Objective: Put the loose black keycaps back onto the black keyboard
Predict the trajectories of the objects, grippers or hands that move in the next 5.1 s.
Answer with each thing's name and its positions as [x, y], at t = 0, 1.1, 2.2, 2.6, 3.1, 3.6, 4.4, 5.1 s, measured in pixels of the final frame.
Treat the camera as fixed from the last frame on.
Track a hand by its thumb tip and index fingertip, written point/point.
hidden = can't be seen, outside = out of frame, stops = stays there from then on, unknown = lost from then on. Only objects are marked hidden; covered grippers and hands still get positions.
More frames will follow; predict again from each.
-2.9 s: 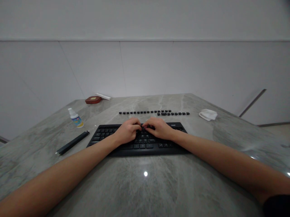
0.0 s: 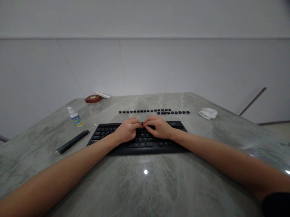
small black keycap: [159, 113] [159, 113] [157, 114] [157, 115] [157, 115] [157, 115] [140, 124] [142, 125]
left hand: [134, 128]/[144, 130] [136, 129]/[143, 133] [134, 130]/[144, 129] [134, 130]/[144, 130] [134, 130]/[144, 130] [136, 129]/[144, 129] [141, 126]/[143, 122] [139, 125]/[142, 126]

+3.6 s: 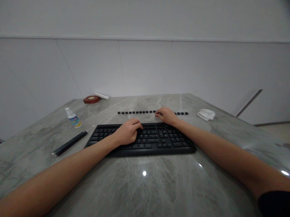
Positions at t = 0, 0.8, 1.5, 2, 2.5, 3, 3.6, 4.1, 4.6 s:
small black keycap: [156, 116] [139, 126] [141, 126] [141, 129] [142, 129] [143, 129] [143, 129] hidden hidden
left hand: [135, 130]/[143, 130] [140, 127]/[142, 123] [138, 126]/[141, 128] [135, 128]/[141, 130] [134, 129]/[142, 130] [134, 129]/[142, 130] [134, 129]/[142, 130] [135, 131]/[147, 131] [135, 130]/[145, 130]
right hand: [156, 115]/[155, 116] [140, 127]/[140, 128] [147, 129]/[147, 127] [147, 130]/[146, 131] [148, 131]/[147, 132] [148, 130]/[145, 130] [148, 129]/[148, 132] [148, 130]/[147, 133] [149, 129]/[146, 129]

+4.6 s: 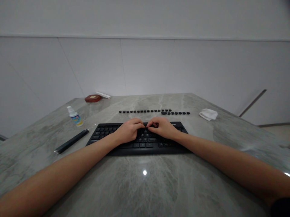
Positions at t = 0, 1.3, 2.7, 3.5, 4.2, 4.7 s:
wide black keycap: [164, 113] [164, 113] [164, 113] [165, 113] [154, 116] [154, 126]
right hand: [150, 128]/[147, 127] [148, 131]/[147, 133] [151, 131]/[147, 132] [165, 114]/[162, 115] [156, 118]/[154, 116] [156, 128]/[155, 127]

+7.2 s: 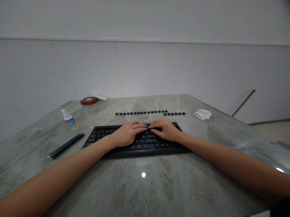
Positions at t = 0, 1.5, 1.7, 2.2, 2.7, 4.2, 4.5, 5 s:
right hand: [151, 130]/[148, 129] [154, 131]/[152, 133] [154, 131]/[151, 132] [154, 130]/[150, 129] [153, 130]/[150, 128] [154, 126]/[151, 128] [152, 129]/[154, 136] [152, 129]/[155, 135]

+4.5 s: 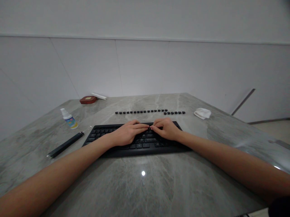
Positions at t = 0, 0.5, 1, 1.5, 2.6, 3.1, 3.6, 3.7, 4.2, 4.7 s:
left hand: [136, 132]/[151, 129] [136, 133]/[151, 128] [136, 132]/[152, 125] [137, 132]/[149, 127] [138, 130]/[145, 129] stops
right hand: [152, 128]/[154, 135] [151, 128]/[155, 134] [150, 132]/[148, 131] [153, 126]/[150, 127] [152, 129]/[147, 130] [167, 114]/[164, 112] unknown

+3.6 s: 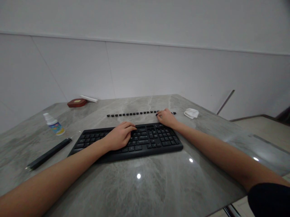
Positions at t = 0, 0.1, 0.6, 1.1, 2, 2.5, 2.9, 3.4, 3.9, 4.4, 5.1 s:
small black keycap: [156, 115] [156, 115] [153, 116] [155, 118] [151, 123] [151, 126] [152, 124] [151, 125] [151, 127] stops
left hand: [130, 133]/[137, 131] [130, 133]/[137, 131] [130, 133]/[137, 131] [130, 133]/[138, 131] [148, 128]/[150, 125] [149, 128]/[149, 126] [148, 127]/[151, 122] [148, 127]/[149, 126] [150, 129]/[150, 128] [148, 130]/[149, 130] [147, 127]/[149, 129]

